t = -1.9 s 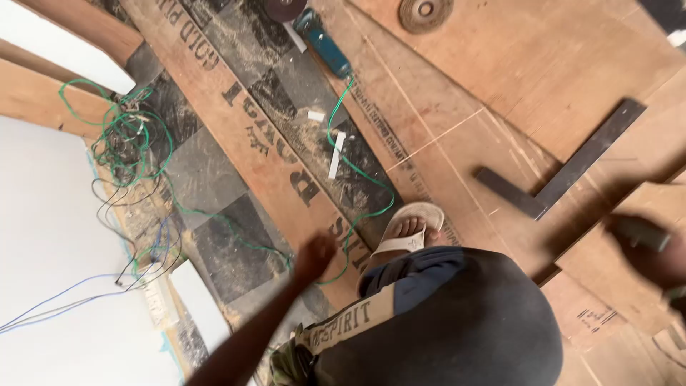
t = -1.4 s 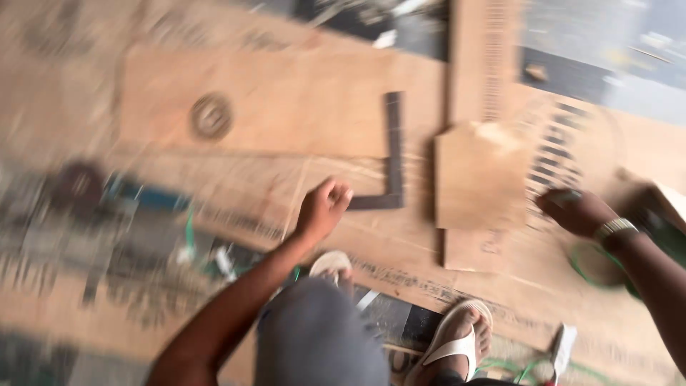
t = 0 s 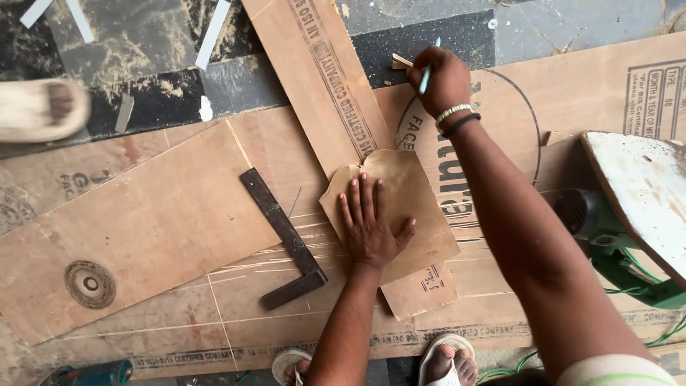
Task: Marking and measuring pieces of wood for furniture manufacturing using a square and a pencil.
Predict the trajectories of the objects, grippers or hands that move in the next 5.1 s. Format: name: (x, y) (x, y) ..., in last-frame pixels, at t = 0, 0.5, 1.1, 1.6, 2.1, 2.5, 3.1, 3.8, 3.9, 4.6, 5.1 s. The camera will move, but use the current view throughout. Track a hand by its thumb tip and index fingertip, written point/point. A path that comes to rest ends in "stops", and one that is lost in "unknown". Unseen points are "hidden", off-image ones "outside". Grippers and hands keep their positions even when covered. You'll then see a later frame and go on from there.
light blue pen: (430, 66) (418, 66) (444, 163) (436, 166) (433, 168) (435, 171) (433, 167) stops
small plywood offcut: (402, 62) (397, 62) (422, 150) (411, 153) (414, 163) (416, 160) (415, 146) (411, 147) (412, 149) (415, 151) (419, 150)
left hand: (413, 217)/(377, 178) (409, 217)/(376, 179) (410, 214)/(379, 177) (409, 214)/(378, 179) (406, 216)/(376, 180) (413, 185)/(394, 143) (404, 172)/(399, 145) (396, 175)/(410, 147) stops
right hand: (415, 73)/(419, 69) (406, 68)/(407, 60) (420, 167)/(427, 155) (415, 165)/(422, 154) (415, 166)/(419, 160) (419, 165)/(422, 161) (416, 162)/(420, 158) stops

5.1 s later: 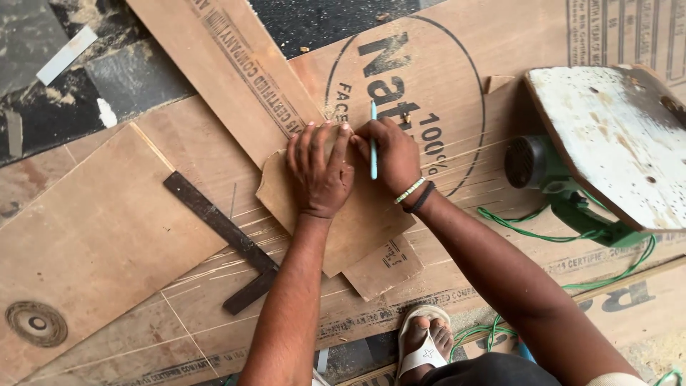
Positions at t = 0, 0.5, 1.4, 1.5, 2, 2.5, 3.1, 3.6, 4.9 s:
light blue pen: (374, 139) (373, 144) (407, 157) (401, 156) (416, 134) (391, 130) (369, 127) (413, 100) (339, 170)
thin brown template with a scalloped edge: (337, 199) (334, 205) (323, 203) stops
left hand: (338, 159)/(345, 123) (343, 145)/(324, 124) (347, 138)/(336, 125) (347, 139)/(336, 126) (347, 139)/(339, 127) (349, 137)/(339, 124) (347, 132)/(336, 121) (345, 131)/(332, 123) (341, 137)/(333, 124)
right hand: (354, 139)/(362, 136) (355, 144)/(361, 140) (387, 144)/(370, 128) (377, 145)/(366, 130) (387, 128)/(379, 114) (462, 57)/(442, 71) (363, 137)/(349, 129) (386, 114)/(371, 116) (331, 176)/(331, 156)

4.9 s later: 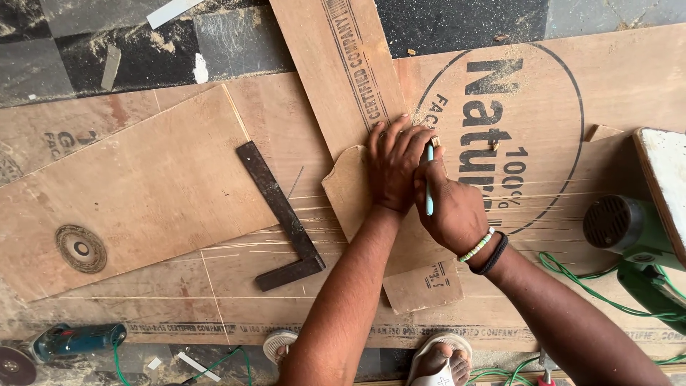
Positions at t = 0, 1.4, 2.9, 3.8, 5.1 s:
light blue pen: (430, 178) (426, 172) (494, 252) (482, 250) (478, 248)
small plywood offcut: (435, 143) (433, 142) (455, 232) stops
left hand: (436, 145)/(429, 129) (437, 144)/(427, 130) (463, 236)/(451, 217) (464, 236)/(449, 218) (457, 231)/(449, 221)
right hand: (420, 182)/(425, 162) (416, 179)/(419, 172) (475, 251)/(477, 234) (467, 245)/(470, 231) (460, 244)/(466, 238)

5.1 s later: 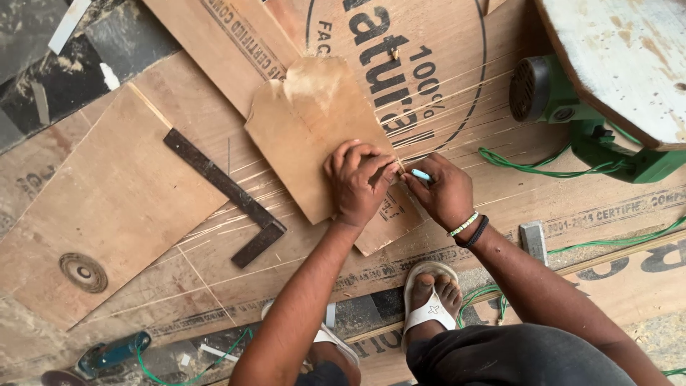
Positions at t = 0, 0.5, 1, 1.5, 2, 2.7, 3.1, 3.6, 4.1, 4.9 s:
light blue pen: (422, 176) (436, 180) (408, 219) (397, 209) (395, 209) (449, 213) (419, 170) (447, 176) (469, 151) (484, 116)
thin brown template with a scalloped edge: (319, 136) (319, 136) (319, 136) (319, 136) (319, 136) (319, 136) (315, 145) (347, 150) (372, 143) (372, 128)
small plywood offcut: (400, 166) (398, 168) (401, 170) (401, 170) (400, 168) (377, 169) (313, 196) (337, 192) (342, 207) (363, 205)
left hand: (395, 165)/(388, 159) (398, 166)/(390, 158) (399, 168)/(391, 162) (399, 168)/(392, 161) (398, 168)/(390, 160) (359, 166)/(357, 164) (300, 199)/(304, 199) (328, 193)/(324, 197) (331, 205)/(330, 206) (354, 200)/(353, 201)
right hand: (404, 177)/(409, 170) (420, 177)/(419, 169) (403, 229)/(395, 213) (389, 218)/(387, 206) (383, 218)/(385, 204) (440, 211)/(437, 208) (408, 181)/(406, 156) (429, 187)/(433, 160) (452, 164)/(454, 143) (463, 117)/(463, 98)

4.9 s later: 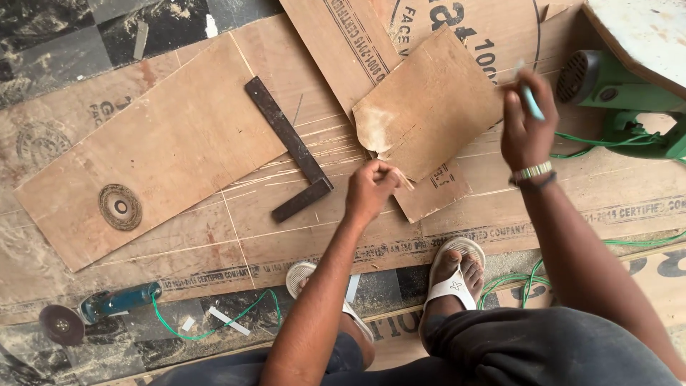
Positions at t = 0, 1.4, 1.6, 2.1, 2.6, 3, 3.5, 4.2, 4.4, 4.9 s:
light blue pen: (530, 99) (428, 172) stops
thin brown template with a scalloped edge: (429, 105) (418, 123) stops
small plywood offcut: (403, 179) (412, 181) (411, 180) (414, 181) stops
left hand: (396, 173)/(394, 175) (415, 194)/(401, 175) (417, 190)/(405, 175) (414, 187)/(407, 180) (415, 185)/(406, 183) (427, 192)/(406, 177) (455, 221)/(412, 180) (457, 223)/(412, 182) (457, 223)/(412, 181) (450, 223)/(412, 180)
right hand: (512, 98)/(514, 83) (430, 177)/(423, 168) (428, 176)/(423, 168) (428, 179)/(424, 168) (427, 180)/(421, 169) (426, 180)/(420, 169) (426, 181)/(420, 168) (425, 181)/(418, 171) (426, 180)/(421, 169) (426, 180)/(422, 167)

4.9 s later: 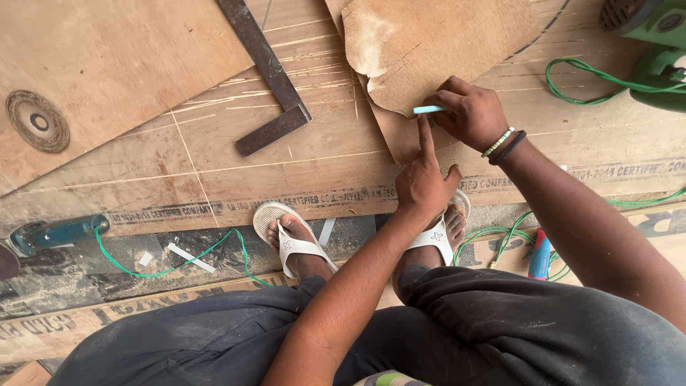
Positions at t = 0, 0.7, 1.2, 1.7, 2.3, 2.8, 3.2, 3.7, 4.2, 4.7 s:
light blue pen: (432, 109) (459, 82) (433, 90) (438, 88) (453, 106) (449, 108) (449, 111) (449, 108) (447, 116) (467, 99)
left hand: (453, 171)/(417, 116) (452, 172)/(418, 117) (454, 169)/(421, 117) (453, 170)/(421, 116) (454, 170)/(420, 116) (429, 133)/(415, 110) (423, 127)/(417, 118) (423, 124)/(417, 124) (426, 129)/(416, 119) (440, 153)/(422, 112)
right hand: (432, 118)/(431, 100) (440, 89)/(438, 83) (423, 106)/(422, 98) (426, 106)/(421, 99) (443, 117)/(431, 101) (445, 118)/(432, 108) (443, 123)/(432, 110) (441, 121)/(434, 105) (434, 124)/(430, 113) (445, 108)/(438, 94)

